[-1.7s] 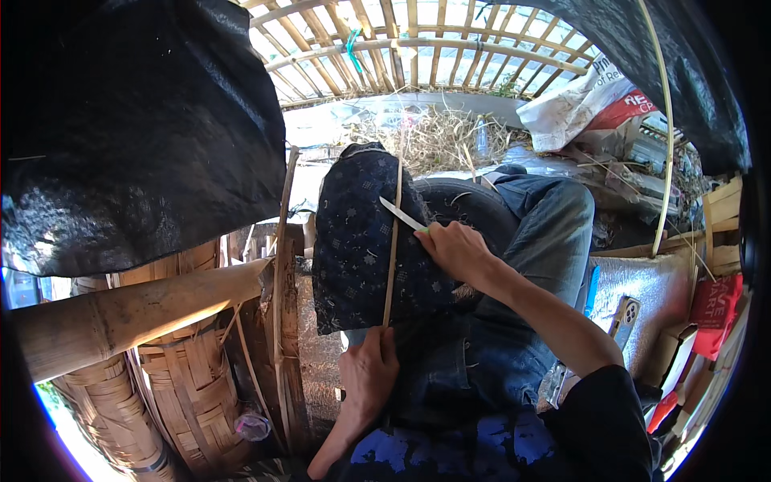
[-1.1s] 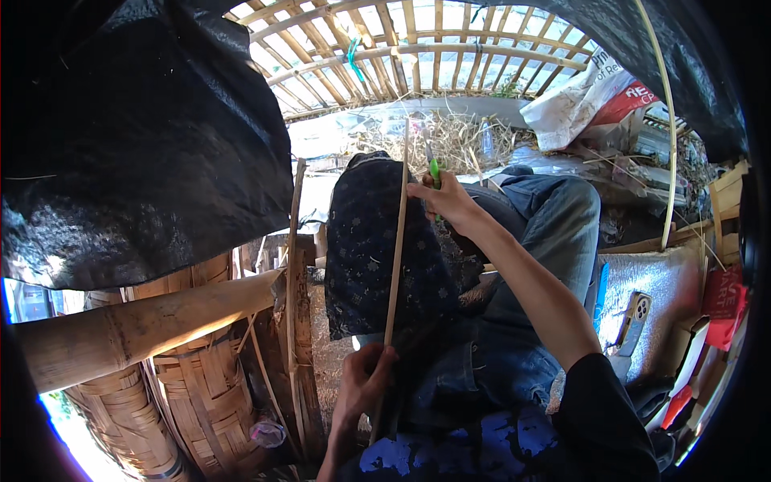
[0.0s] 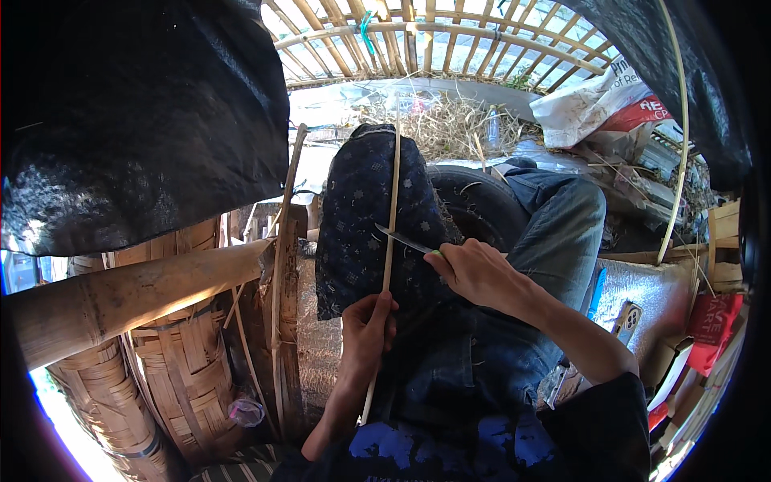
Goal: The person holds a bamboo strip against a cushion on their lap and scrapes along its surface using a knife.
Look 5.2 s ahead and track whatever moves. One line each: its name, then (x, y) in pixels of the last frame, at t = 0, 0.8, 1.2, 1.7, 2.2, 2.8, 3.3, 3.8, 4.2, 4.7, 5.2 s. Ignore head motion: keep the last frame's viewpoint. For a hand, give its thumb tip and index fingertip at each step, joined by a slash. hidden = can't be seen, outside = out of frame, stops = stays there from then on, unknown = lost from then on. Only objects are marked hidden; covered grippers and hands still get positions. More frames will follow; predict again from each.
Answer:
green-handled knife: (420, 248) (404, 227) (423, 171) (423, 248) (416, 221) (424, 245) (406, 241) (409, 250) (406, 251) (418, 193) (413, 239)
left hand: (387, 291)/(397, 310) (386, 294)/(396, 312) (394, 299)/(403, 315) (398, 297)/(397, 304) (394, 308)/(395, 312) (385, 310)/(387, 320) (370, 296)/(382, 311) (381, 299)/(387, 311) stops
right hand: (429, 257)/(458, 271) (410, 235)/(434, 248) (438, 177)/(452, 192) (433, 261)/(454, 267) (423, 229)/(441, 244) (436, 256)/(455, 264) (420, 255)/(439, 261) (422, 259)/(444, 270) (416, 260)/(441, 269) (429, 209)/(439, 221) (424, 250)/(443, 263)

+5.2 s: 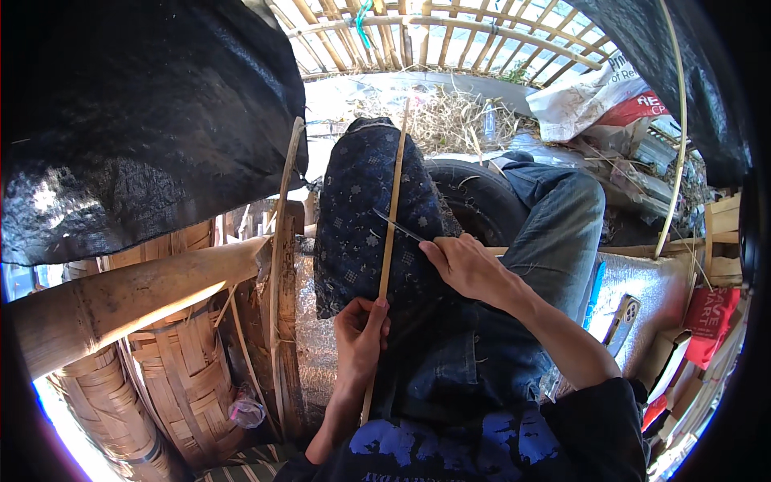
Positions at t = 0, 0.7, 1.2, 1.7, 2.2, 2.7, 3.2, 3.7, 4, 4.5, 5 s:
green-handled knife: (413, 235) (420, 205) (420, 229) (410, 223) (414, 194) (423, 139) (421, 158) (433, 245) (430, 244) (414, 221) (398, 218)
thin bamboo strip: (387, 265) (384, 265) (389, 261) (390, 263) (393, 266) (387, 262) (389, 267) (399, 269) (403, 273) (379, 269) (375, 273)
left hand: (384, 299)/(385, 314) (379, 304)/(379, 314) (388, 306)/(384, 318) (388, 304)/(383, 319) (390, 315)/(388, 325) (372, 316)/(381, 339) (382, 295)/(386, 325) (392, 300)/(386, 319) (398, 305)/(391, 324) (373, 295)/(378, 327) (369, 298)/(377, 331)
right hand: (424, 246)/(443, 259) (432, 217)/(449, 232) (432, 240)/(453, 251) (423, 234)/(447, 253) (420, 202)/(442, 220) (412, 147)/(418, 174) (407, 179)/(416, 193) (442, 256)/(467, 261) (439, 254)/(465, 262) (427, 233)/(445, 239) (407, 229)/(434, 240)

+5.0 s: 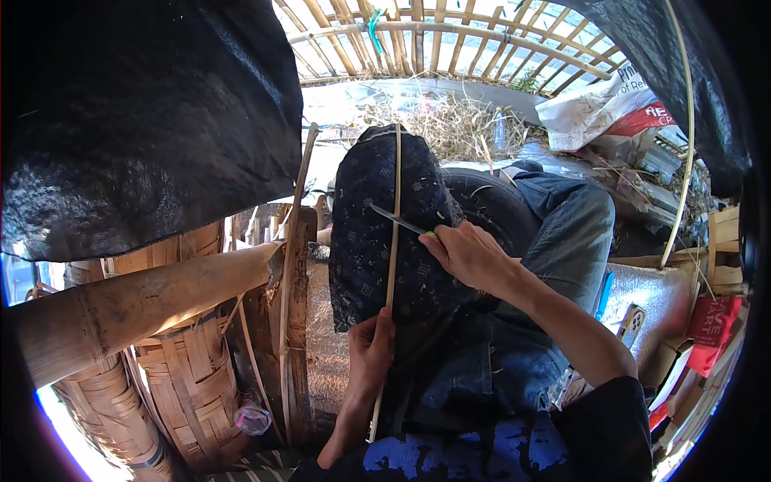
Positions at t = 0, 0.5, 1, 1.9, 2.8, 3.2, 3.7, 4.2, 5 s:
green-handled knife: (414, 228) (419, 189) (437, 176) (446, 198) (452, 180) (447, 226) (458, 148) (451, 167) (436, 196)
thin bamboo strip: (390, 282) (396, 284) (398, 271) (409, 270) (408, 268) (409, 270) (401, 273) (398, 285) (387, 287)
left hand: (385, 308)/(392, 341) (386, 318)/(395, 350) (393, 315)/(391, 320) (401, 320)/(398, 324) (402, 314)/(398, 323) (401, 315)/(397, 323) (387, 313)/(394, 337) (389, 310)/(394, 338) (375, 306)/(377, 335)
right hand: (423, 239)/(449, 250) (427, 200)/(446, 213) (456, 183)/(457, 206) (460, 196)/(464, 207) (469, 190)/(470, 206) (464, 227)/(476, 239) (467, 149)/(479, 165) (460, 170)/(472, 186) (447, 200)/(461, 213)

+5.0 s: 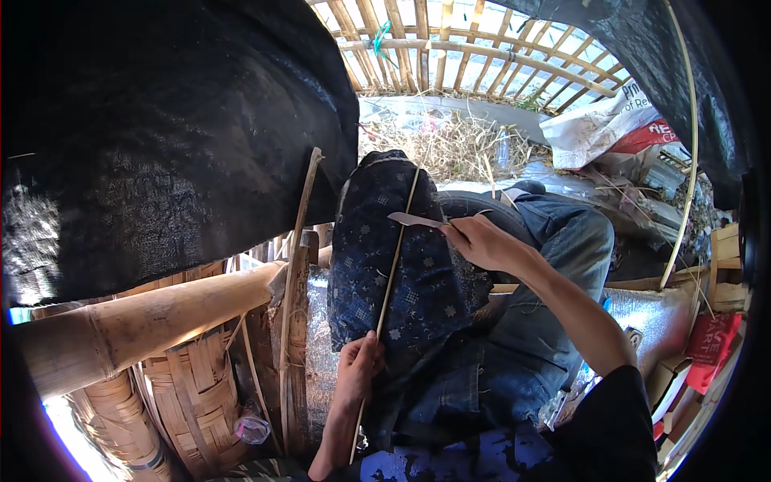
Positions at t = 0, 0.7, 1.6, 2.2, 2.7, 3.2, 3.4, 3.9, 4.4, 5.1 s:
green-handled knife: (434, 224) (422, 216) (439, 249) (444, 229) (431, 256) (418, 247) (422, 214) (444, 176) (403, 256) (427, 188)
thin bamboo strip: (383, 312) (384, 311) (397, 301) (392, 296) (399, 299) (398, 294) (404, 302) (383, 304) (379, 305) (388, 311)
left hand: (371, 330)/(372, 357) (373, 329)/(377, 358) (391, 335)/(383, 355) (388, 332)/(384, 355) (397, 336)/(390, 356) (395, 336)/(391, 355) (396, 346)/(390, 366) (373, 337)/(376, 371) (367, 341)/(371, 375) (388, 337)/(386, 363)
right hand: (444, 228)/(458, 241) (434, 216)/(445, 229) (455, 260)/(467, 253) (459, 240)/(469, 245) (439, 266)/(463, 268) (424, 257)/(448, 259) (426, 226)/(445, 228) (442, 185)/(454, 200) (412, 264)/(437, 265) (438, 189)/(448, 203)

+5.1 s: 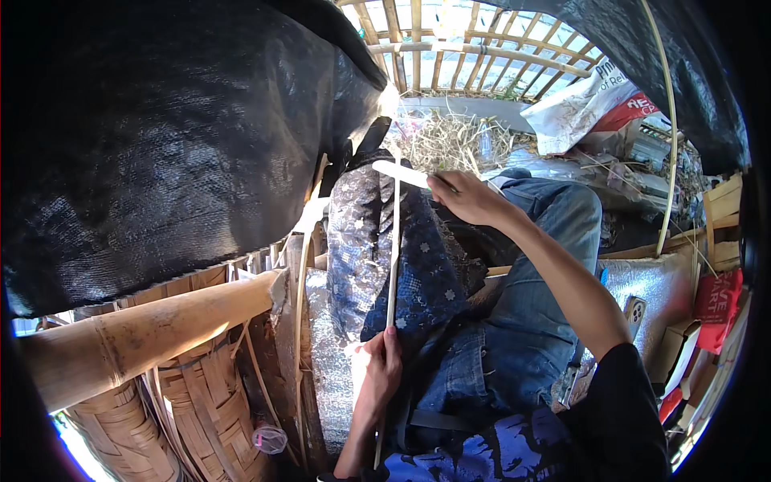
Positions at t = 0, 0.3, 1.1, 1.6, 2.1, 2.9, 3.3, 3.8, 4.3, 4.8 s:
green-handled knife: (418, 178) (437, 189) (449, 178) (439, 241) (445, 188) (420, 164) (420, 199) (420, 202) (426, 225) (431, 235)
thin bamboo strip: (392, 301) (402, 301) (403, 294) (404, 297) (407, 306) (386, 296) (383, 294) (387, 294) (393, 294) (398, 294)
left hand: (394, 327)/(395, 353) (402, 328)/(401, 349) (404, 320)/(395, 343) (407, 320)/(398, 343) (409, 322)/(402, 342) (384, 311)/(385, 345) stops
right hand: (429, 178)/(439, 191) (446, 190)/(454, 195) (461, 179)/(466, 192) (452, 240)/(464, 252) (456, 186)/(471, 198) (430, 167)/(440, 181) (429, 203)/(439, 218) (429, 202)/(444, 221) (436, 226)/(455, 244) (441, 237)/(467, 250)

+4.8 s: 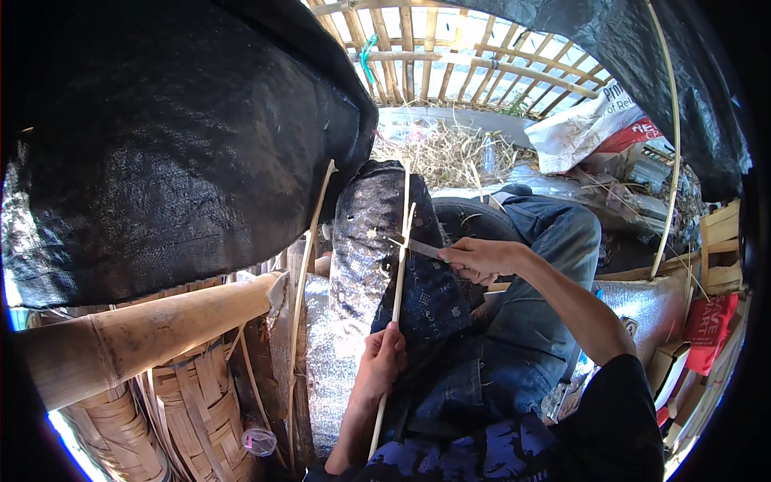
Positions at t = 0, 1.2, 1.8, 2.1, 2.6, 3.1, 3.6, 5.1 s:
green-handled knife: (431, 252) (430, 261) (417, 232) (420, 234) (427, 274) (423, 232) (426, 279) (431, 260)
left hand: (391, 321)/(393, 352) (399, 317)/(404, 348) (384, 318)/(389, 350) (392, 310)/(395, 341) (395, 308)/(400, 338) (378, 329)/(388, 354) (390, 316)/(399, 344) (398, 328)/(395, 356)
right hand: (440, 254)/(466, 268) (438, 264)/(458, 279) (431, 237)/(440, 245) (429, 239)/(442, 250) (438, 280)/(444, 287) (435, 234)/(450, 253) (437, 284)/(435, 288) (440, 263)/(459, 281)

